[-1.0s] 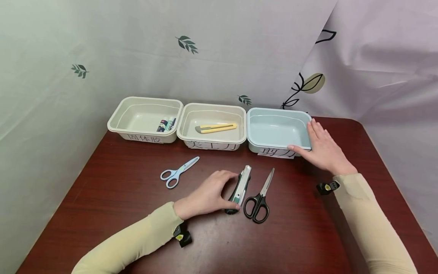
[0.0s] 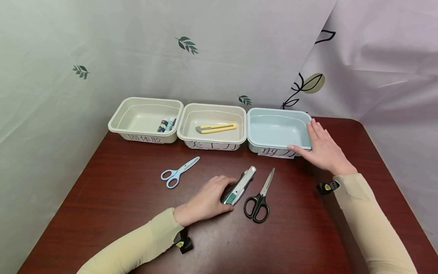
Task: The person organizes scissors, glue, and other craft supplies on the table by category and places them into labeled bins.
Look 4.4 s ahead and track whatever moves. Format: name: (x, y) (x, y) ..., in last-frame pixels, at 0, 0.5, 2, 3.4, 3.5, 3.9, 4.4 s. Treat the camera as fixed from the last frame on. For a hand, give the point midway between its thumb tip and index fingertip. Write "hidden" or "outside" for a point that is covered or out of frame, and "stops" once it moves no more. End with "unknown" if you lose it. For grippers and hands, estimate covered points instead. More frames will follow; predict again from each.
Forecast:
silver and green utility knife: (240, 186) (237, 184) (239, 181) (220, 129) (220, 126) (220, 125) (218, 131)
left hand: (233, 196) (220, 186) (230, 184) (212, 132) (212, 129) (212, 127) (211, 130)

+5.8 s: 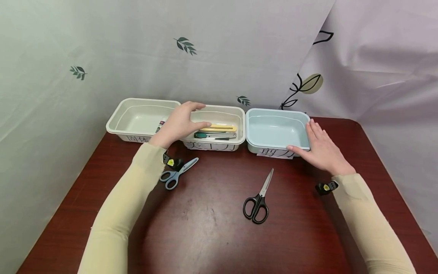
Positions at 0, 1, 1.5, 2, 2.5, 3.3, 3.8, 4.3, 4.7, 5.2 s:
small light blue scissors: (179, 173) (179, 173) (179, 173) (179, 173) (179, 172) (179, 171) (180, 172) (181, 171) (185, 169) (198, 170)
left hand: (204, 115) (191, 134) (181, 153) (173, 171) (171, 178) (169, 180) (168, 181) (169, 180) (174, 176) (188, 178)

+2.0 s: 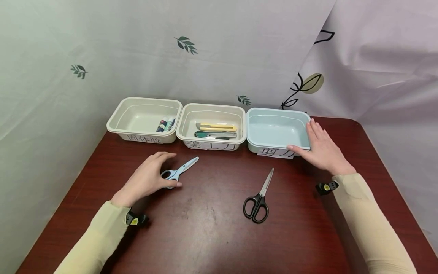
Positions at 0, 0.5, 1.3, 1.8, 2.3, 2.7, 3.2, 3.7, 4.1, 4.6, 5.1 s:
small light blue scissors: (179, 171) (179, 171) (179, 170) (180, 172) (181, 170) (185, 168) (198, 169) (209, 167) (223, 167) (238, 170) (254, 165)
left hand: (173, 171) (171, 178) (169, 180) (168, 181) (170, 179) (174, 175) (188, 177) (200, 175) (213, 175) (229, 178) (245, 173)

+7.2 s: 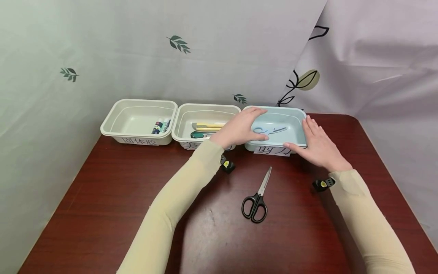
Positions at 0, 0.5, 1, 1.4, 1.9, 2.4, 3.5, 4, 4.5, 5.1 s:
left hand: (266, 123) (269, 137) (269, 156) (266, 172) (262, 189) (261, 202) (257, 204) (254, 203) stops

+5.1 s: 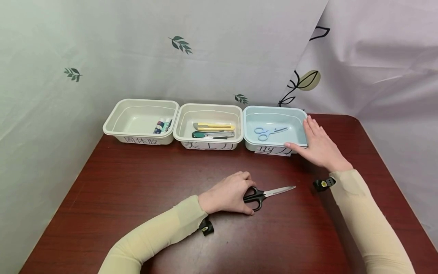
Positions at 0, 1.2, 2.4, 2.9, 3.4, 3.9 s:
black-handled scissors: (264, 195) (253, 177) (260, 129) (268, 133) stops
left hand: (252, 204) (242, 186) (249, 134) (259, 120) (256, 123) (246, 125)

